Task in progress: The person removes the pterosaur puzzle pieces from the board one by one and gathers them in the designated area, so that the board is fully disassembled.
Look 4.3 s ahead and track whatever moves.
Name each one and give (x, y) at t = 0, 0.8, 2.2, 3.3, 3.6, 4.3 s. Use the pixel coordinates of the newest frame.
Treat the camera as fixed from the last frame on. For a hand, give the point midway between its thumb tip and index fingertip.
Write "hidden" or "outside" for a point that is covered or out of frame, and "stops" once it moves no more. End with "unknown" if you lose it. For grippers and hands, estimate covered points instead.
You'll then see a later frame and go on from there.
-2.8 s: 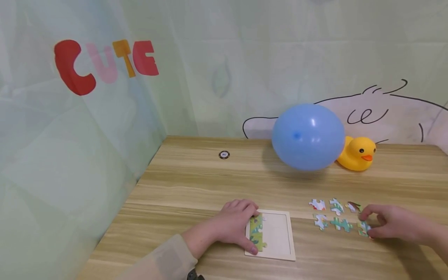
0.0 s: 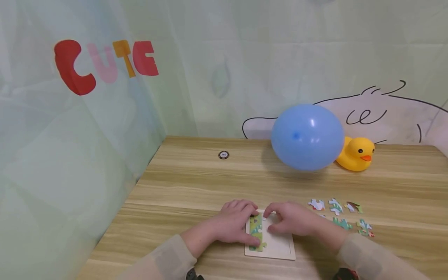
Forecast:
right hand: (256, 221) (257, 221) (256, 221) (252, 215) (252, 214) (255, 212)

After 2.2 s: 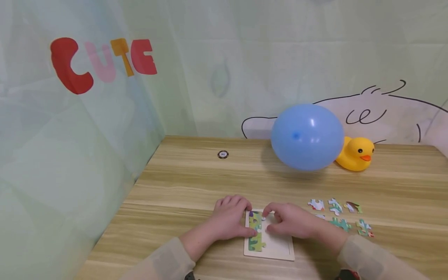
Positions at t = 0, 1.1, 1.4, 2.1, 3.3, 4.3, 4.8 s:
green puzzle piece with purple corner: (255, 218) (255, 218) (255, 218) (257, 217) (298, 218) (319, 234) (325, 241)
right hand: (256, 221) (252, 215) (252, 214) (255, 212) (292, 216) (313, 232) (319, 239)

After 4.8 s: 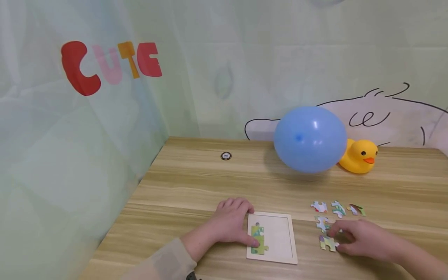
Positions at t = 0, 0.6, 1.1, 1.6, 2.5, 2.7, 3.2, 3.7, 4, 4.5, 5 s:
light green puzzle piece with teal markings: (258, 232) (258, 232) (258, 232) (258, 232) (258, 232) (259, 232) (258, 232) (259, 232) (259, 231) (265, 228) (285, 227)
right hand: (322, 241) (321, 241) (298, 234) (269, 228) (251, 229) (251, 230) (252, 229) (254, 225) (255, 224) (261, 222) (279, 222)

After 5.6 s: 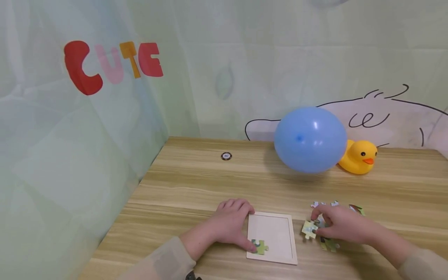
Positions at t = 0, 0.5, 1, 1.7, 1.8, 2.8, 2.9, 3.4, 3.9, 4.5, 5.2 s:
light green puzzle piece with teal markings: (310, 229) (332, 236) (347, 242) (349, 247) stops
green corner puzzle piece with dark leaves: (260, 247) (260, 247) (260, 247) (260, 247) (260, 247) (260, 247) (260, 247) (260, 247) (260, 247) (260, 245) (268, 234)
right hand: (302, 225) (323, 230) (337, 235) (338, 238) (338, 238) (309, 232) (301, 231) (261, 239) (253, 245) (255, 244) (264, 231)

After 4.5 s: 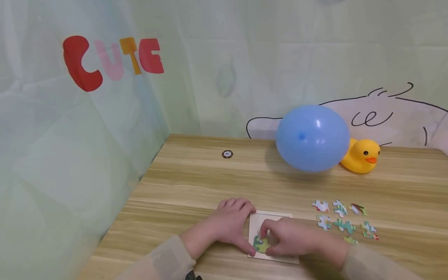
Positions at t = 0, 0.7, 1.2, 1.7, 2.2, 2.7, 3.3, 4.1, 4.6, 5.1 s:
green corner puzzle piece with dark leaves: (261, 244) (269, 233) (273, 234) (278, 231) (310, 230) (338, 232) (362, 241) (372, 249) stops
right hand: (256, 243) (265, 230) (268, 232) (275, 229) (304, 229) (333, 233) (358, 240) (362, 248) stops

